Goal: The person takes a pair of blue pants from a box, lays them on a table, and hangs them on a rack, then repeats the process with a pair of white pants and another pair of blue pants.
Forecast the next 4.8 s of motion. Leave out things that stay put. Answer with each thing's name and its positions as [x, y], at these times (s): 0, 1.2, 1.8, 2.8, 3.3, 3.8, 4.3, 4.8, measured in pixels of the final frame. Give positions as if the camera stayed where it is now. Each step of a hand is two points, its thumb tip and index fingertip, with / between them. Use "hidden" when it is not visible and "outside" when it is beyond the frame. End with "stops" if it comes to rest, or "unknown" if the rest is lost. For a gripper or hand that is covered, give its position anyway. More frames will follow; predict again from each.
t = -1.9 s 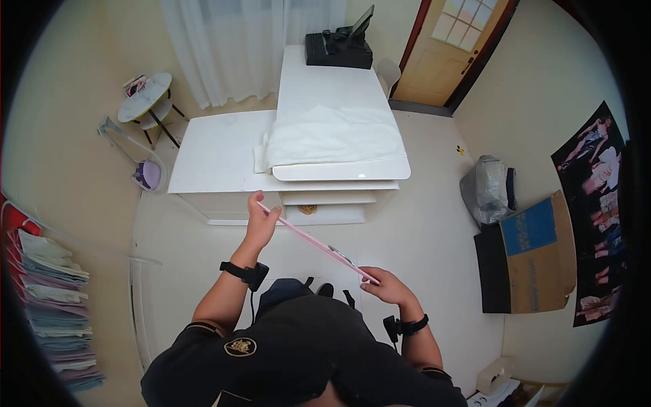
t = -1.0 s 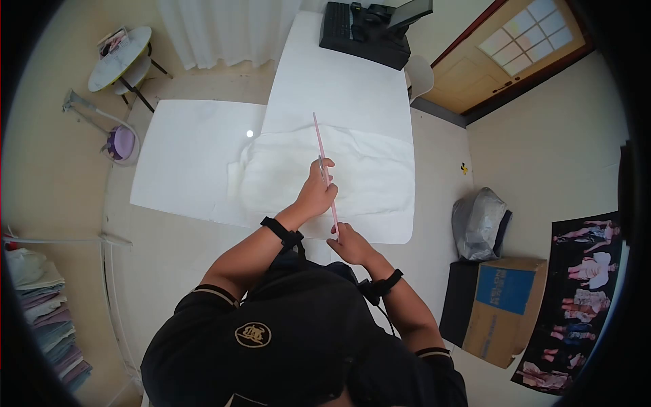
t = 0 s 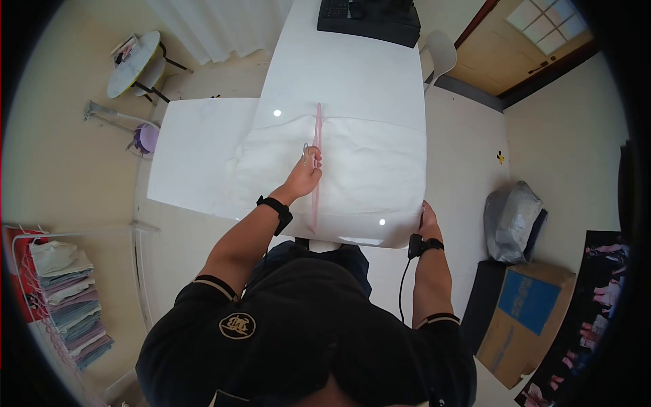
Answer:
pink clothes hanger: [317, 166] [333, 175] [334, 175] [357, 168] [352, 169] [333, 162] [199, 271] [164, 375]
white pants: [331, 165] [330, 171] [314, 167] [315, 169] [294, 173] [274, 174] [214, 205] [174, 320]
left hand: [317, 169]/[319, 155] [335, 177]/[337, 160] [334, 179]/[341, 149] [256, 147]/[262, 142] [217, 200]/[212, 196] [257, 213]/[250, 189] [252, 285]/[225, 269] [250, 361]/[243, 352]
right hand: [423, 200]/[412, 202] [406, 170]/[409, 169] [337, 186]/[341, 168] [354, 182]/[360, 178] [349, 180]/[355, 174] [330, 171]/[332, 160] [207, 268]/[202, 277] [164, 377]/[169, 379]

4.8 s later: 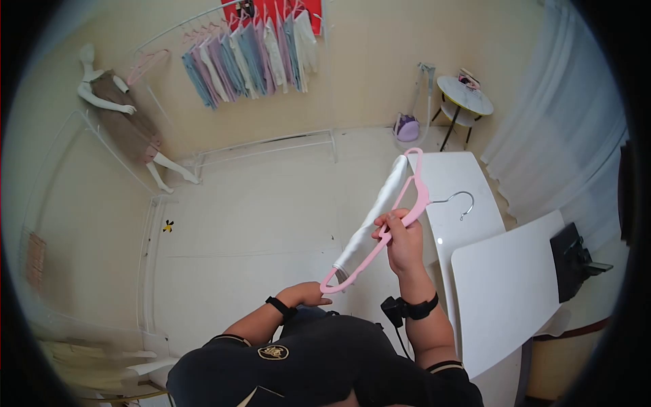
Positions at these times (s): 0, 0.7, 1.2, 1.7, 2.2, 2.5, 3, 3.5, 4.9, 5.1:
pink clothes hanger: [396, 215] [211, 174] [180, 143] [169, 116] [158, 111] [156, 101] [157, 67] [163, 45] hidden hidden
white pants: [374, 212] [250, 189] [204, 205] [207, 169] [205, 149] [197, 143] [184, 112] [194, 79] stops
left hand: [330, 298]/[332, 287] [197, 230]/[198, 215] [161, 162]/[161, 164] unknown
right hand: [389, 214]/[383, 219] [198, 201]/[199, 193] [181, 156]/[174, 150] [196, 99]/[193, 93] [177, 101]/[176, 101] [171, 94]/[169, 97] [164, 69]/[164, 68] [166, 47]/[169, 45] [199, 258]/[200, 261] [193, 259]/[193, 260]

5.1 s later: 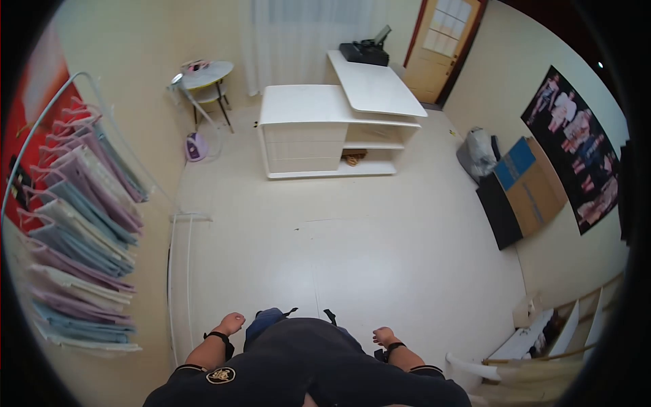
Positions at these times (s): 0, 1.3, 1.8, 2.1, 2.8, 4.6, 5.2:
light blue pants: hidden hidden hidden hidden [548, 181] [532, 195] [527, 170]
left hand: [245, 320]/[246, 320] [360, 212]/[354, 213] [400, 201]/[396, 203] [420, 185]/[415, 188] [458, 180]/[453, 182] [500, 169]/[496, 171] [505, 195]/[503, 199]
right hand: [373, 331]/[372, 334] [407, 311]/[403, 314] [461, 276]/[459, 278] [459, 279]/[455, 283] [497, 258]/[495, 260] [541, 204]/[542, 204] [511, 135]/[511, 132]

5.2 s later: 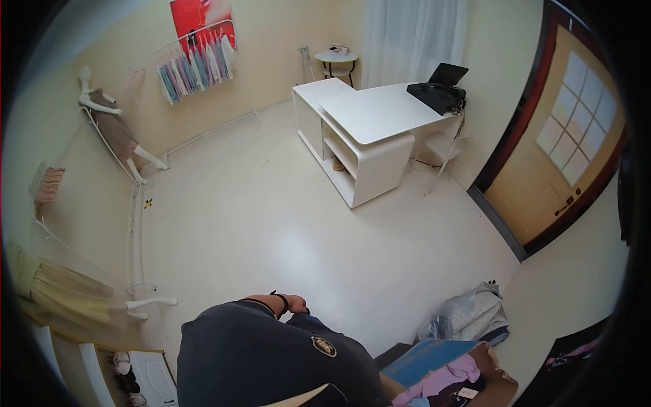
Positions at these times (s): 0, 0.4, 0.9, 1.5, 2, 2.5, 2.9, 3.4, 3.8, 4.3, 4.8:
light blue pants: [417, 402] [563, 327] [304, 256] [318, 268] [291, 241] [258, 219] [256, 212] [258, 200] [271, 210] [289, 225] [286, 231]
left hand: [305, 311]/[302, 311] [316, 275]/[319, 271] [295, 226]/[313, 217] [295, 249]/[314, 229] [263, 231]/[276, 211] [226, 207]/[224, 186] [231, 202]/[232, 193] [217, 167]/[214, 161] [246, 182]/[248, 165] [271, 186]/[265, 179] [266, 170]/[264, 162]
right hand: [487, 330]/[494, 328] [481, 301]/[495, 299] [288, 266]/[289, 254] [331, 275]/[353, 254] [296, 240]/[301, 233] [259, 187]/[261, 178] [249, 170]/[250, 164] [281, 180]/[283, 175] [286, 192]/[291, 188] [310, 218]/[322, 206] [317, 243]/[326, 243]

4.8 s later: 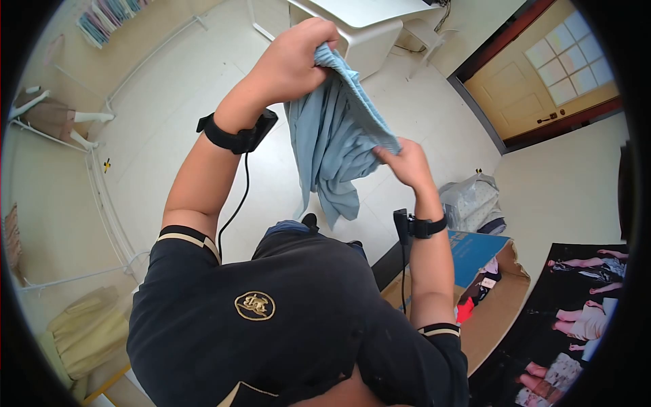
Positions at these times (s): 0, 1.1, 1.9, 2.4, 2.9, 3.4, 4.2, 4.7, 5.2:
light blue pants: [334, 142] [371, 144] [380, 178] [391, 186] [396, 215] [388, 213] [362, 120] [346, 82] [321, 22]
left hand: [324, 61]/[327, 47] [296, 54]/[279, 45] [409, 158]/[405, 134] [437, 178]/[439, 169] [438, 225]/[455, 204] [431, 230]/[466, 232] [320, 58]/[319, 13] [324, 13]/[319, 9] outside
right hand: [380, 154]/[386, 150] [485, 151]/[502, 159] [449, 164]/[448, 165] [452, 209]/[458, 196] [471, 235]/[464, 231] [465, 221]/[462, 207] [391, 74]/[390, 62] [383, 25]/[381, 23] [341, 77]/[336, 80]

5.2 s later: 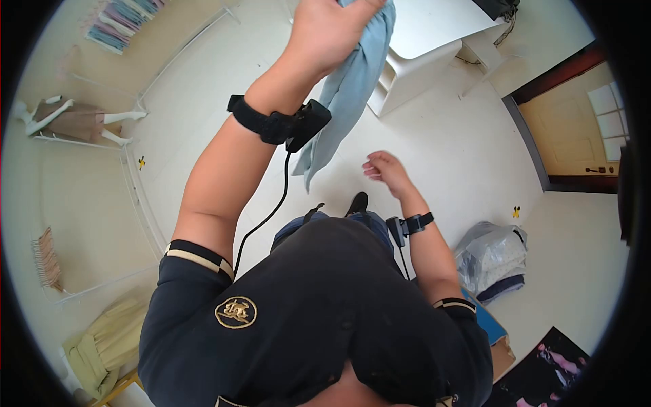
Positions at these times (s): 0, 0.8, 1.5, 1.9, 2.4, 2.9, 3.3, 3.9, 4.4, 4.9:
light blue pants: [351, 86] [338, 14] [298, 72] [371, 22] outside [391, 11] stops
left hand: outside outside [228, 7]/[233, 6] outside outside outside outside [289, 9]/[282, 5] [268, 31]/[258, 28] [251, 66]/[251, 73]
right hand: [373, 158]/[368, 158] [394, 95]/[388, 94] [408, 129]/[409, 132] [501, 102]/[500, 99] [467, 52]/[468, 55] [405, 47]/[417, 58] [405, 51]/[414, 59] [440, 65]/[444, 74] [434, 20]/[446, 21] [362, 11]/[365, 9]

